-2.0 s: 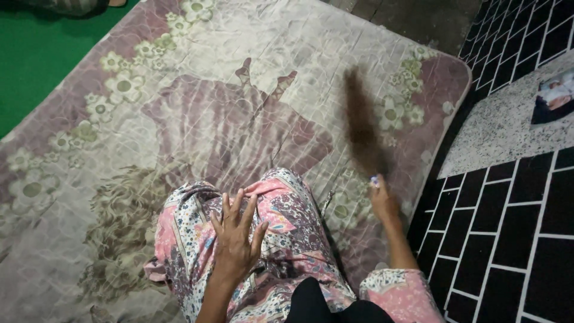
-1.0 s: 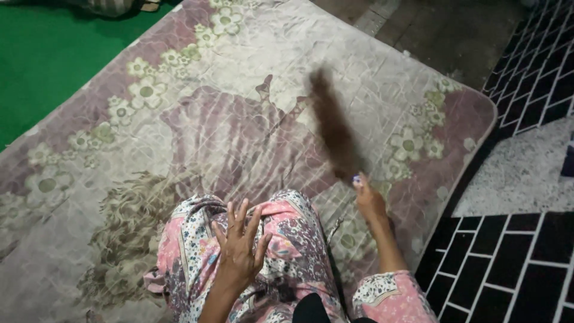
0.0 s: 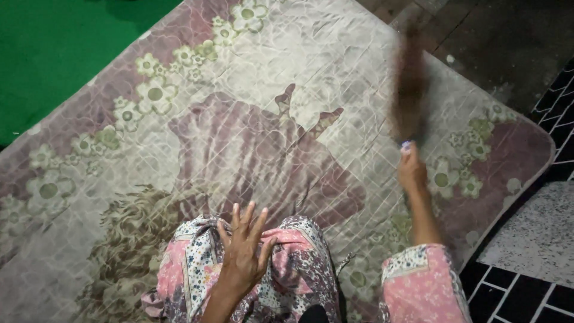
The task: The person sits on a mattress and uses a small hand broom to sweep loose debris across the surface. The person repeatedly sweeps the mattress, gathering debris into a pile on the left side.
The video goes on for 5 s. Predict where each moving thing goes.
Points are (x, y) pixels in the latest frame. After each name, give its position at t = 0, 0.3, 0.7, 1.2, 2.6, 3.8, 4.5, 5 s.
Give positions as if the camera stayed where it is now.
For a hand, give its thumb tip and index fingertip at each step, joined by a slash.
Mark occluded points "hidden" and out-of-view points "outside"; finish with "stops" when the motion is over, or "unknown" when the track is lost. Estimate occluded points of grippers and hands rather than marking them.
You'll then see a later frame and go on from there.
small brown hand broom: (409, 92) (409, 113) (343, 140) (344, 151) (427, 207) (422, 189) (391, 174) (355, 156)
left hand: (273, 240)/(265, 210) (273, 245)/(265, 215) (265, 258)/(257, 228) (251, 279)/(243, 251) (262, 295)/(258, 263) (269, 297)/(265, 265) (274, 292)/(269, 258) (264, 281)/(257, 252)
right hand: (405, 152)/(411, 143) (394, 163)/(392, 165) (359, 193)/(359, 188) (358, 206)/(358, 201) (411, 249)/(409, 250) (420, 250)/(425, 242) (387, 229)/(382, 229) (364, 207)/(365, 209)

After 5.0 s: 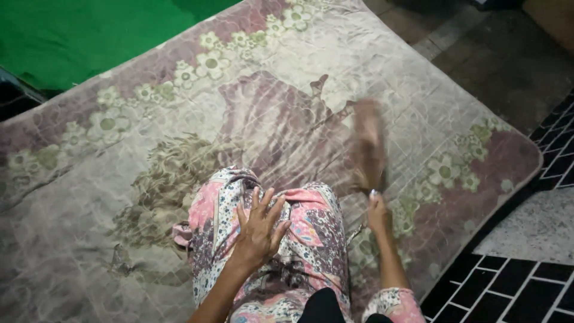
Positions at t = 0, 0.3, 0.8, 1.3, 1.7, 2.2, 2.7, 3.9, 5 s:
small brown hand broom: (369, 150) (306, 149) (277, 140) (294, 124) (279, 134) (257, 120) (295, 111) (124, 172) (46, 175)
left hand: (287, 224)/(284, 198) (283, 220)/(280, 196) (268, 204)/(263, 179) (274, 170)/(270, 164) (242, 169)/(245, 153) (204, 160)/(216, 143) (247, 132)/(257, 117) (117, 231)/(117, 235) (95, 234)/(71, 223)
right hand: (371, 196)/(372, 199) (349, 193)/(351, 178) (322, 169)/(322, 158) (280, 169)/(273, 176) (266, 189)/(264, 183) (302, 179)/(307, 156) (309, 180)/(315, 157) (302, 200)/(302, 173) (309, 213)/(308, 186)

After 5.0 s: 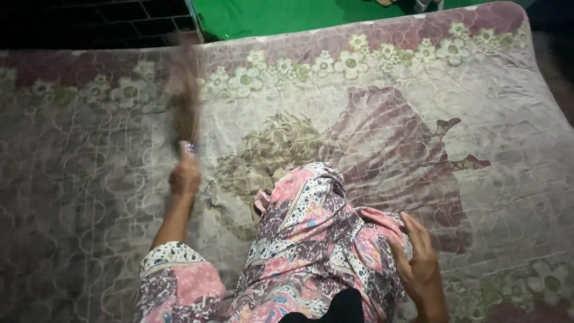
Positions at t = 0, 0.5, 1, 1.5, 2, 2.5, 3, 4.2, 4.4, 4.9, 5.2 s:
small brown hand broom: (186, 97) (256, 88) (329, 112) (378, 158) (402, 203) (430, 210) (471, 198) (300, 72) (321, 150) (280, 154) (221, 128)
left hand: (194, 159)/(182, 142) (237, 144)/(239, 144) (279, 151)/(291, 134) (315, 156)/(332, 151) (344, 175)/(363, 169) (370, 182)/(392, 179) (411, 175)/(434, 172) (285, 119)/(281, 104) (270, 165)/(277, 149) (232, 180)/(233, 166) (206, 191)/(199, 172)
right hand: (392, 241)/(403, 215) (388, 239)/(398, 214) (384, 241)/(395, 216) (393, 244)/(405, 219) (411, 247)/(421, 226) (425, 257)/(436, 237) (441, 250)/(464, 231) (420, 239)/(434, 217) (407, 242)/(426, 217) (396, 254)/(412, 227) (396, 261)/(410, 231)

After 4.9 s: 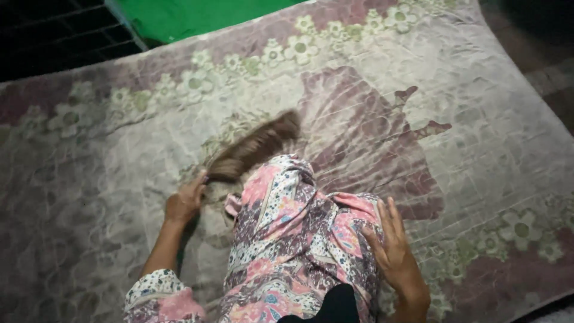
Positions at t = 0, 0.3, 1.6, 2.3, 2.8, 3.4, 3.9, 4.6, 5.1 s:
small brown hand broom: (247, 151) (178, 136) (268, 88) (345, 145) (366, 125) (408, 123) (440, 146) (327, 102) (234, 92)
left hand: (201, 186)/(200, 172) (175, 203)/(165, 185) (247, 142)/(246, 126) (284, 139)/(305, 134) (318, 152)/(325, 138) (354, 167)/(368, 150) (370, 170)/(389, 155) (272, 122)/(279, 109) (210, 136)/(207, 126)
right hand: (366, 231)/(379, 202) (366, 238)/(377, 206) (370, 254)/(384, 226) (372, 256)/(392, 227) (373, 262)/(392, 235) (374, 261)/(392, 235) (387, 256)/(402, 232) (381, 242)/(395, 217) (361, 231)/(371, 203)

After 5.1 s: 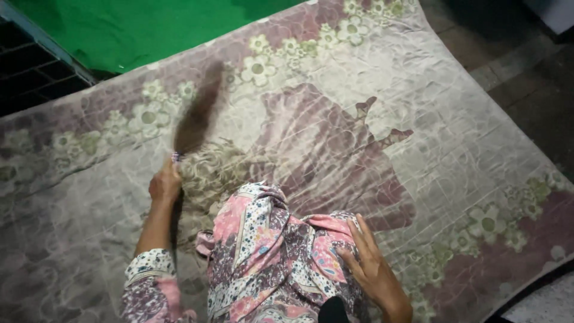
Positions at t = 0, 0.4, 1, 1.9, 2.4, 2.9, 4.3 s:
small brown hand broom: (197, 117) (231, 160) (123, 149) (224, 115) (244, 98) (298, 98) (206, 112)
left hand: (177, 165)/(172, 155) (187, 197)/(188, 181) (148, 194)/(135, 184) (211, 164)/(208, 150) (242, 149)/(237, 134) (276, 147)/(278, 131) (199, 168)/(197, 159)
right hand: (340, 250)/(347, 219) (334, 259)/(341, 224) (332, 266)/(340, 231) (341, 274)/(350, 240) (351, 275)/(359, 243) (356, 269)/(366, 239) (353, 263)/(359, 233)

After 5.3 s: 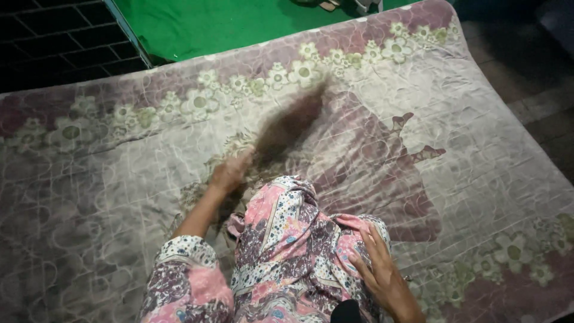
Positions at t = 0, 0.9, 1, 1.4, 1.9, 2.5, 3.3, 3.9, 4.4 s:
small brown hand broom: (285, 126) (312, 120) (305, 126) (259, 132) (284, 164) (256, 115) (303, 158) (369, 176) (418, 220)
left hand: (247, 158)/(253, 145) (256, 144)/(269, 133) (261, 149)/(265, 134) (213, 161)/(213, 147) (231, 184)/(235, 165) (235, 156)/(235, 145) (247, 166)/(260, 152) (359, 228)/(358, 215) (336, 243)/(341, 231)
right hand: (353, 260)/(361, 228) (357, 259)/(365, 230) (358, 257)/(367, 227) (356, 257)/(363, 229) (350, 260)/(357, 230) (356, 269)/(366, 238) (357, 272)/(367, 243) (367, 215)/(358, 213) (424, 288)/(434, 267)

